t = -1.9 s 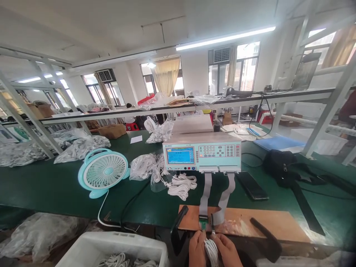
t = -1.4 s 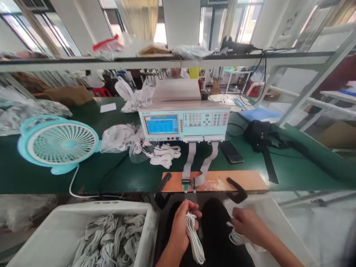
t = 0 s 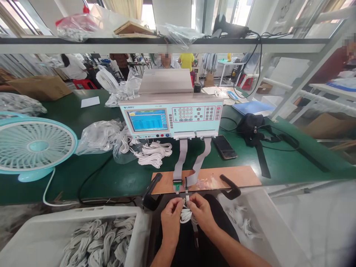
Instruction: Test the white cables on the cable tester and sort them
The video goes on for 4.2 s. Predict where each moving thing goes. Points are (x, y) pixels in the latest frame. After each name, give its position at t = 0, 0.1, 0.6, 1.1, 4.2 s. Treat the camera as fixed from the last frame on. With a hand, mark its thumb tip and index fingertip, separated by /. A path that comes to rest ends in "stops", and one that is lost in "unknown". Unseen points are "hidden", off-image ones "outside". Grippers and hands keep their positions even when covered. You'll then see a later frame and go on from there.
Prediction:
left hand: (183, 203)/(182, 202) (183, 201)/(181, 200) (185, 201)/(186, 201) (180, 199)/(180, 210) (173, 218)/(178, 197)
right hand: (189, 201)/(191, 206) (187, 199)/(189, 204) (188, 199)/(189, 203) (186, 197)/(189, 201) (186, 201)/(186, 197)

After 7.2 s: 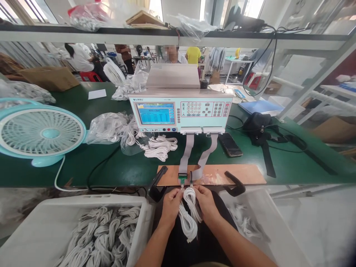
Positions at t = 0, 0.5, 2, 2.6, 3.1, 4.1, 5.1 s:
coiled white cable: (187, 223) (190, 223) (187, 217) (206, 232) (210, 239) (190, 204) (191, 205)
left hand: (184, 190)/(182, 199) (183, 190)/(186, 192) (186, 188)/(184, 196) (199, 197)/(201, 208) (197, 226)/(200, 217) (187, 193)/(186, 197) (184, 192)/(186, 198)
right hand: (191, 188)/(192, 192) (191, 188)/(191, 193) (189, 193)/(191, 196) (215, 241)/(208, 221) (207, 228)/(203, 231) (193, 194)/(192, 197) (190, 191)/(191, 195)

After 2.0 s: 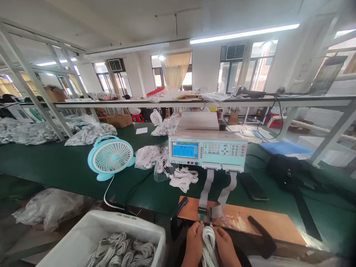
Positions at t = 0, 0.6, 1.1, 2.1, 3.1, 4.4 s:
coiled white cable: (206, 260) outside outside (209, 246) (211, 246) (208, 247)
left hand: (205, 222)/(203, 234) (218, 237)/(221, 255) outside/(220, 262) (206, 230)/(205, 237) (204, 227)/(205, 236) (152, 263)/(150, 264)
right hand: (209, 228)/(210, 235) outside outside (213, 233)/(211, 237) (210, 226)/(210, 233) (209, 230)/(211, 236)

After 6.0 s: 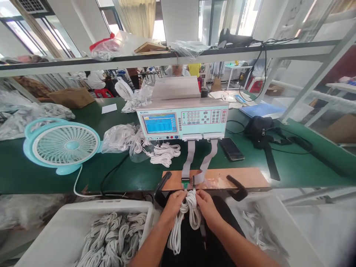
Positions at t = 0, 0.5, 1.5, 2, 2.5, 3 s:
coiled white cable: (178, 228) (200, 226) (196, 234) (197, 211) (197, 208) (196, 208)
coiled white cable: (173, 239) (189, 261) (196, 262) (188, 240) (177, 233) (185, 226)
left hand: (188, 191)/(188, 199) (200, 227)/(194, 210) (193, 215)/(192, 220) (191, 204)/(191, 200) (188, 197)/(190, 203) (186, 193)/(189, 201)
right hand: (191, 196)/(193, 200) (233, 220)/(233, 218) (200, 223)/(198, 223) (197, 197)/(197, 201) (194, 193)/(195, 199) (194, 192)/(195, 197)

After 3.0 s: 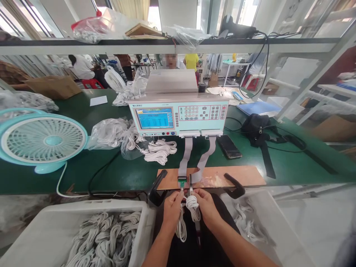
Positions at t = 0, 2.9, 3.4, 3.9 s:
coiled white cable: (181, 226) hidden hidden (204, 219)

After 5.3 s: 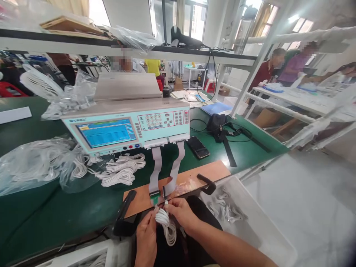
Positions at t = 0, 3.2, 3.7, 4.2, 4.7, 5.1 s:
coiled white cable: hidden (199, 224) (187, 230) (190, 226) (181, 230) (172, 243)
coiled white cable: hidden (177, 251) (177, 250) (180, 256) (174, 261) outside
left hand: (159, 211)/(160, 209) (175, 230)/(176, 220) (172, 239)/(173, 227) (193, 250)/(189, 245) (176, 240)/(179, 233) (169, 231)/(170, 233)
right hand: (164, 205)/(166, 211) (198, 212)/(200, 221) (185, 230)/(181, 234) (190, 215)/(187, 227) (184, 217)/(181, 216) (178, 236)/(173, 236)

